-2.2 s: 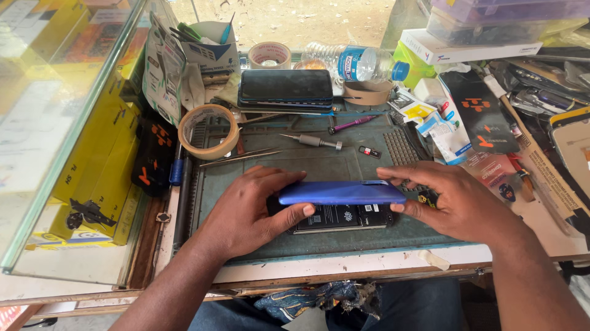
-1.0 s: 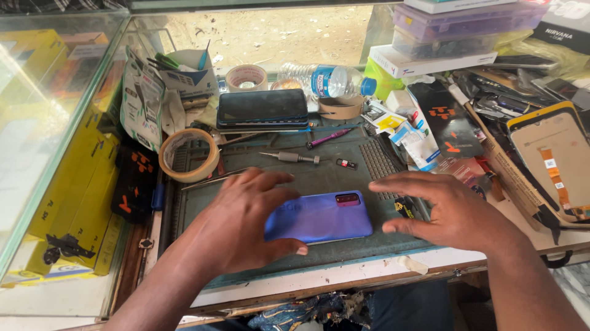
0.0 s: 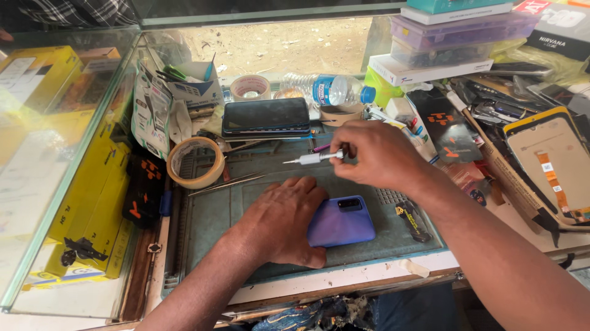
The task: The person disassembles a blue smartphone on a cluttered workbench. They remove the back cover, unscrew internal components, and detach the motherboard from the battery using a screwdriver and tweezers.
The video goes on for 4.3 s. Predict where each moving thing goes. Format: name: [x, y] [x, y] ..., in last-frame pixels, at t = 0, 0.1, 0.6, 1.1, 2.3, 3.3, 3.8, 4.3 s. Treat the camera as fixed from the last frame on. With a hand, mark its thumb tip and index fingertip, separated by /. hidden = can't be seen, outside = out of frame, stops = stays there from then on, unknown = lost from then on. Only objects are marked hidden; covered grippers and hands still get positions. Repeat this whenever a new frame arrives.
blue phone back cover: [330, 222] [331, 223] [331, 224] [327, 221] [331, 203] [325, 189] [327, 187] [321, 180]
silver precision screwdriver: [313, 158] [321, 154] [331, 160] [357, 147] [378, 153] [388, 139] [385, 142] [384, 143]
left hand: [319, 259]/[318, 201] [320, 258]/[319, 199] [318, 256]/[315, 204] [315, 256]/[312, 205] [320, 224]/[311, 203] [323, 186]/[313, 186] [316, 184]/[317, 180] [316, 171]/[316, 166]
right hand: [335, 164]/[341, 149] [343, 160]/[349, 144] [342, 151]/[342, 140] [353, 132]/[343, 123] [357, 164]/[351, 145] [377, 143]/[365, 119] [373, 148]/[360, 126] [371, 148]/[359, 125]

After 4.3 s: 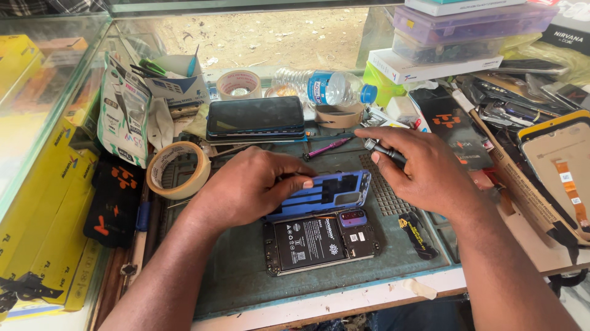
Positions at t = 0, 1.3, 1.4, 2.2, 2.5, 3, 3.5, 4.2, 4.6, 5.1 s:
blue phone back cover: [317, 195] [303, 191] [300, 191] [298, 195] stops
silver precision screwdriver: [387, 152] [392, 229] [390, 230] [381, 235] [398, 202] [367, 167] [362, 167] [368, 161] [369, 165] [376, 160]
phone body with exposed battery: [320, 241] [311, 239] [310, 239] [302, 244] stops
small black SIM tray: [346, 177] [346, 177] [346, 177] [346, 177] [346, 177] [346, 175] [346, 174] [349, 175] [349, 167] [355, 166]
left hand: [312, 185]/[311, 178] [281, 170]/[288, 166] [279, 169]/[287, 164] [280, 174]/[280, 166] [276, 182]/[278, 168] [267, 175]/[274, 171] [270, 181]/[274, 171] [275, 181]/[275, 170] stops
right hand: [373, 157]/[358, 130] [356, 258]/[361, 213] [357, 261]/[359, 215] [348, 264]/[353, 216] [381, 211]/[367, 183] [351, 178]/[359, 168] [347, 174]/[358, 171] [348, 167]/[371, 169] [355, 171]/[364, 167] [367, 164]/[369, 159]

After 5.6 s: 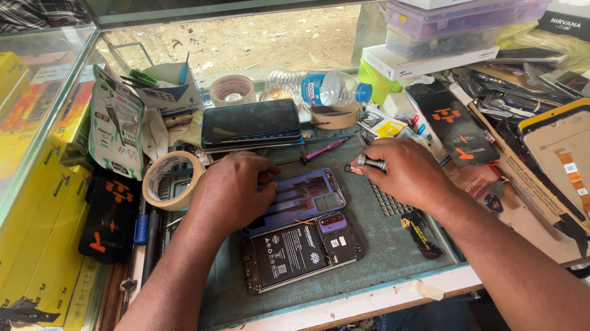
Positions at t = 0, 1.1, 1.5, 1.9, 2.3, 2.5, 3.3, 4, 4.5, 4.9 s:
silver precision screwdriver: [372, 163] [373, 216] [371, 232] [371, 234] [370, 246] [370, 238] [367, 234] [365, 238] stops
left hand: [272, 188]/[272, 174] [287, 195]/[286, 172] [283, 192]/[283, 173] [281, 192]/[278, 173] stops
right hand: [356, 171]/[366, 167] [371, 231]/[370, 188] [367, 245]/[369, 201] [363, 251]/[364, 207] [365, 259]/[367, 225] [370, 250]/[363, 211] [359, 245]/[353, 207] [375, 237]/[352, 214] [385, 232]/[354, 221] [377, 239]/[349, 218]

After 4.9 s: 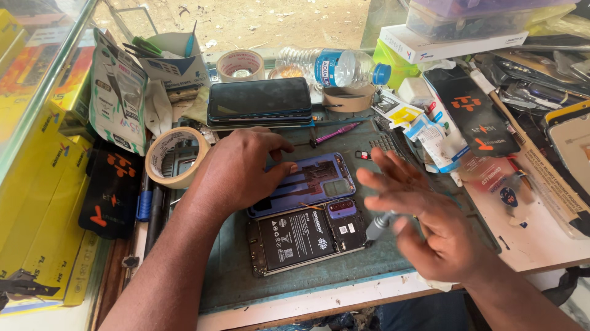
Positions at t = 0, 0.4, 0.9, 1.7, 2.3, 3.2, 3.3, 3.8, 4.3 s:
silver precision screwdriver: [378, 226] [378, 227] [379, 225] [380, 228] [391, 202] [333, 136] [339, 134] [381, 212] [363, 227]
right hand: [390, 227]/[365, 203] [398, 214]/[366, 203] [397, 232]/[374, 206] [396, 212]/[377, 210] [391, 220]/[407, 141] [324, 145]/[324, 139] [329, 141]/[327, 136] [374, 230]/[381, 176] [354, 245]/[354, 202]

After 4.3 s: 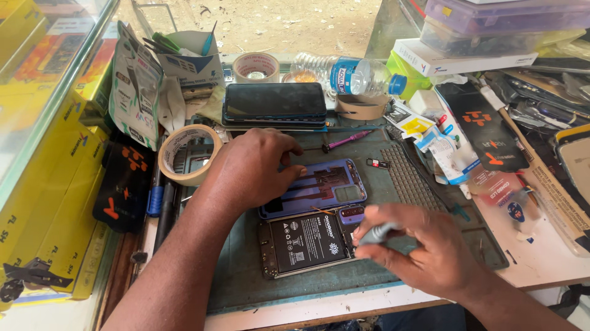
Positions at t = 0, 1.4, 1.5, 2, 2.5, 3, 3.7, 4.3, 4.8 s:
silver precision screwdriver: [376, 234] [373, 232] [374, 235] [374, 235] [374, 232] [372, 230] [373, 225] [351, 145] [363, 143]
left hand: [298, 174]/[294, 156] [298, 173]/[296, 157] [299, 172]/[296, 156] [299, 171]/[295, 156] [300, 172]/[296, 155] [297, 171]/[295, 156] [299, 170]/[296, 152] [322, 193]/[324, 168] [324, 188]/[322, 172]
right hand: [365, 251]/[370, 209] [373, 253]/[365, 208] [387, 229]/[355, 209] [391, 231]/[359, 214] [382, 248]/[365, 208] [371, 261]/[363, 205] [373, 246]/[377, 176] [346, 163]/[352, 90] [357, 159]/[373, 91]

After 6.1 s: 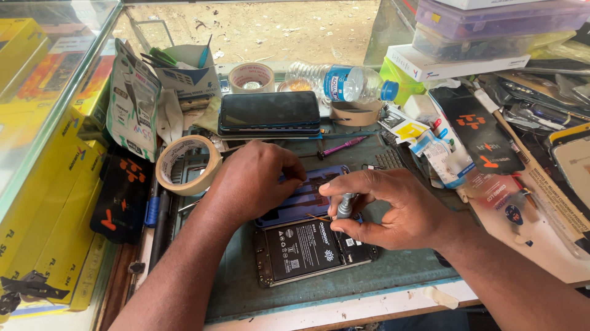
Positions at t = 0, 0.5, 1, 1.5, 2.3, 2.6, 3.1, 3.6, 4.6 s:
silver precision screwdriver: [345, 208] [353, 214] [355, 219] [348, 210] [352, 209] [349, 211] [350, 219] stops
left hand: [295, 183]/[298, 177] [295, 186]/[300, 176] [293, 188]/[303, 178] [300, 182]/[308, 169] [294, 172]/[299, 166] stops
right hand: [338, 230]/[325, 189] [342, 245]/[347, 203] [351, 238]/[341, 212] [372, 223]/[333, 191] [348, 224]/[334, 190] [359, 225]/[330, 190] [362, 209]/[327, 208] [372, 199]/[329, 195] [370, 208]/[325, 199]

